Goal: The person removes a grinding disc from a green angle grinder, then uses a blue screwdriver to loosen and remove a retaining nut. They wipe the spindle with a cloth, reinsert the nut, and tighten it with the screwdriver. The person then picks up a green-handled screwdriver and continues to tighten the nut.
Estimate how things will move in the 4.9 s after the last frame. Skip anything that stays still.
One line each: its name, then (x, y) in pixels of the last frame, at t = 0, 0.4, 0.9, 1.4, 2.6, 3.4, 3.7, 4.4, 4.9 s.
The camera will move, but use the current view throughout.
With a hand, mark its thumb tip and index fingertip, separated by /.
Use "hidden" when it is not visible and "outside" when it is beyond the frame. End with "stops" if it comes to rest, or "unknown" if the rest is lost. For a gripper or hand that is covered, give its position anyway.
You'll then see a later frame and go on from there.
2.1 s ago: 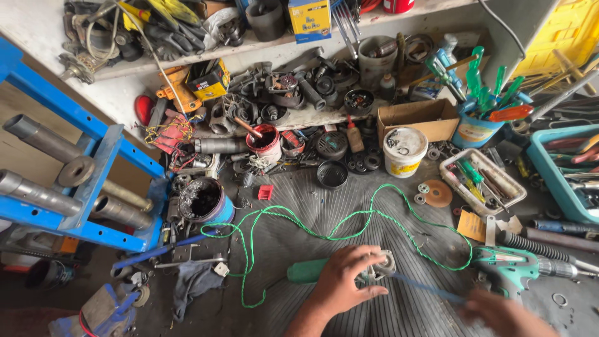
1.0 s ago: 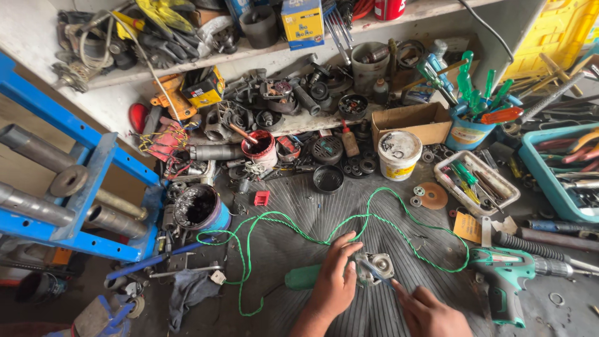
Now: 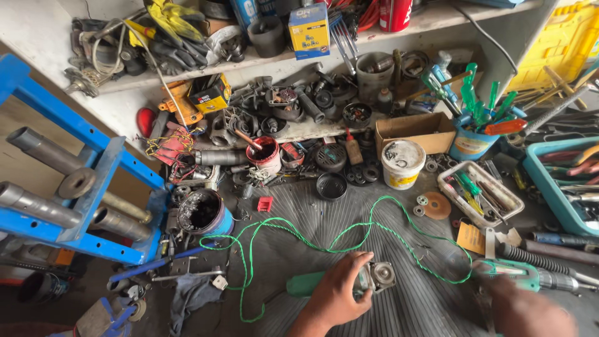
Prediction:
green angle grinder: (341, 281) (339, 285) (339, 282) (338, 282) (346, 299) (347, 296) (348, 297) (353, 293) (351, 289)
thin blue hand tool: (477, 274) (406, 290) (401, 284) (396, 287) (338, 263) (373, 278) (370, 273) (371, 252) (373, 290)
left hand: (369, 290)/(370, 254) (369, 296)/(369, 258) (367, 292)/(369, 255) (367, 293)/(369, 256) (348, 275)/(356, 272) (369, 271)/(362, 265) (368, 267)/(366, 263) (363, 253)/(359, 249) (363, 307)/(364, 297)
right hand: (483, 295)/(463, 272) (440, 316)/(430, 287) (417, 315)/(411, 285) (408, 318)/(402, 285) (406, 317)/(411, 303) (384, 309)/(388, 271) (385, 310)/(388, 274) (387, 307)/(393, 269) (386, 302)/(391, 266)

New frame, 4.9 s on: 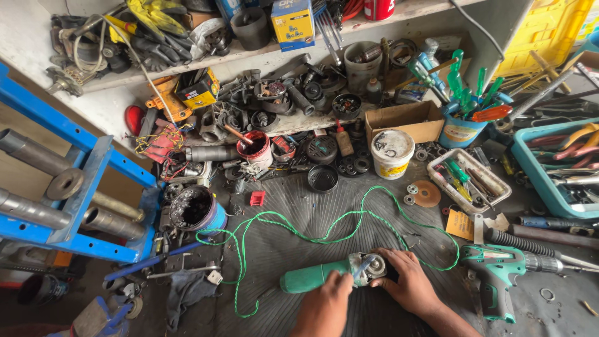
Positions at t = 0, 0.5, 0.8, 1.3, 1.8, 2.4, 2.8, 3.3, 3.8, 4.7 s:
green angle grinder: (333, 273) (325, 277) (322, 279) (324, 280) (326, 274) (329, 274) (328, 275) (329, 269) (329, 270) (343, 269)
thin blue hand tool: (357, 274) (356, 283) (357, 282) (359, 293) (357, 282) (361, 289) (369, 291) (373, 302) (374, 300) (358, 273)
left hand: (347, 290)/(348, 281) (354, 303)/(352, 286) (358, 306)/(355, 291) (360, 318)/(358, 302) (357, 303)/(355, 288) (365, 309)/(357, 303) (375, 299)/(381, 321) (388, 302)/(394, 326) (387, 302)/(393, 326) (355, 267)/(343, 266)

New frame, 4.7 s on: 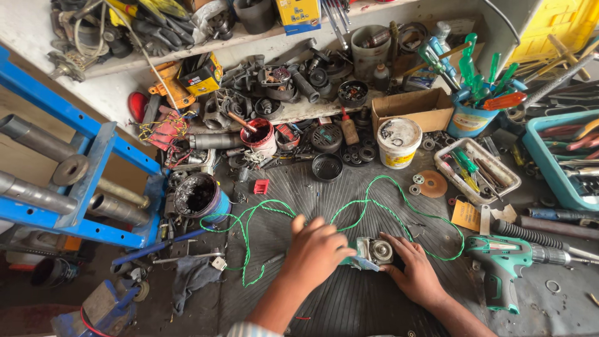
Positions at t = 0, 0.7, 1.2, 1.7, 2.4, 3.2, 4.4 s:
thin blue hand tool: (356, 259) (361, 223) (376, 235) (378, 236) (350, 255) (326, 246) (322, 244)
left hand: (353, 253)/(340, 252) (361, 217)/(359, 215) (377, 232)/(370, 224) (380, 233)/(372, 224) (342, 245)/(341, 245) (327, 245)/(323, 243) (324, 246)/(317, 244)
right hand: (380, 270)/(383, 232) (383, 272)/(384, 241) (390, 271)/(389, 243) (393, 275)/(389, 248) (383, 273)/(385, 240) (377, 273)/(379, 243) (376, 265)/(389, 243)

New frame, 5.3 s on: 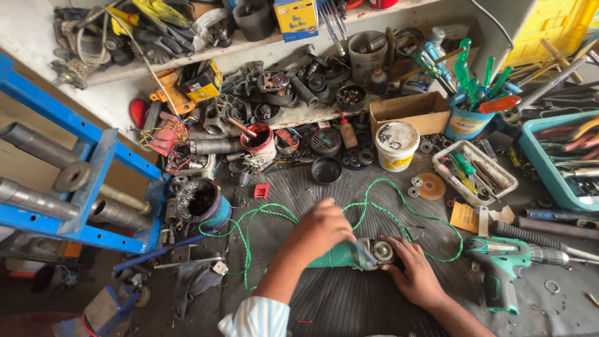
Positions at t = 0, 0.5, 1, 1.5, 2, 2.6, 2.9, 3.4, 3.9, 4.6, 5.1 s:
green angle grinder: (342, 254) (344, 256) (344, 256) (340, 266) (341, 253) (344, 254) (346, 255) (345, 265) (346, 274) (345, 280) (336, 277)
thin blue hand tool: (354, 242) (364, 239) (368, 234) (342, 213) (330, 235) (336, 238) (341, 242) (344, 246) (347, 251) (353, 261) (402, 257)
left hand: (351, 236)/(346, 233) (366, 236)/(360, 229) (368, 232)/(363, 227) (346, 210)/(341, 208) (331, 232)/(330, 233) (338, 235)/(332, 234) (341, 235)/(334, 234) (338, 237)/(332, 234) (346, 250)/(341, 243) (354, 262)/(347, 254) (385, 263)/(372, 241)
right hand: (384, 269)/(385, 238) (386, 269)/(386, 238) (386, 269)/(383, 239) (386, 274)/(383, 245) (383, 266)/(382, 237) (385, 267)/(383, 237) (386, 269)/(386, 239) (391, 276)/(384, 252) (379, 296)/(380, 255) (383, 298)/(379, 260) (401, 270)/(394, 257)

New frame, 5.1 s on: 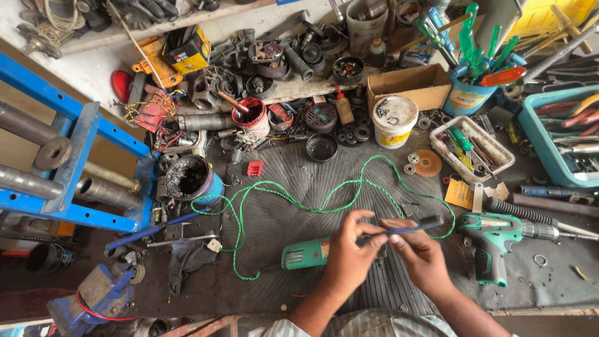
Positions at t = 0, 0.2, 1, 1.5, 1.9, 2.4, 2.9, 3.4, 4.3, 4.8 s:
green angle grinder: (332, 251) (327, 250) (327, 249) (330, 249) (328, 248) (331, 248) (332, 242) (327, 245) (331, 244) (329, 236)
thin blue hand tool: (401, 229) (423, 222) (395, 244) (388, 246) (386, 244) (396, 245) (401, 239) (399, 236) (387, 237) (408, 242)
left hand: (383, 236)/(370, 213) (374, 247)/(362, 216) (347, 264)/(346, 222) (350, 264)/(347, 221) (349, 263)/(346, 221) (352, 263)/(349, 220) (353, 260)/(352, 215) (347, 260)/(346, 217) (351, 260)/(349, 215) (346, 253)/(344, 206)
right hand: (399, 243)/(392, 229) (419, 232)/(407, 227) (401, 248)/(410, 241) (398, 250)/(407, 242) (394, 245)/(403, 239) (399, 248)/(403, 239) (408, 243)/(413, 237) (403, 239)/(408, 233) (399, 246)/(404, 239) (410, 253)/(418, 250)

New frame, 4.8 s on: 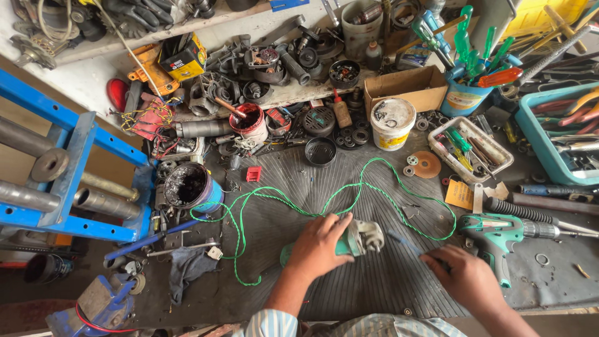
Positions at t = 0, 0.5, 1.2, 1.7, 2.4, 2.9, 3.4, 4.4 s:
green angle grinder: (334, 245) (344, 226) (336, 230) (333, 231) (337, 232) (340, 237) (329, 236) (324, 235)
thin blue hand tool: (416, 250) (403, 230) (390, 239) (387, 243) (384, 229) (386, 233) (391, 248) (380, 230)
left hand: (352, 263)/(349, 214) (354, 245)/(359, 203) (349, 248)/(352, 209) (348, 250)/(350, 210) (351, 252)/(352, 210) (354, 256)/(357, 213) (350, 253)/(345, 206) (343, 251)/(337, 208)
right hand: (419, 261)/(427, 258) (412, 249)/(407, 233) (394, 254)/(390, 239) (388, 254)/(386, 238) (387, 253)/(387, 237) (396, 252)/(394, 240) (407, 257)/(399, 242) (407, 230)/(394, 224)

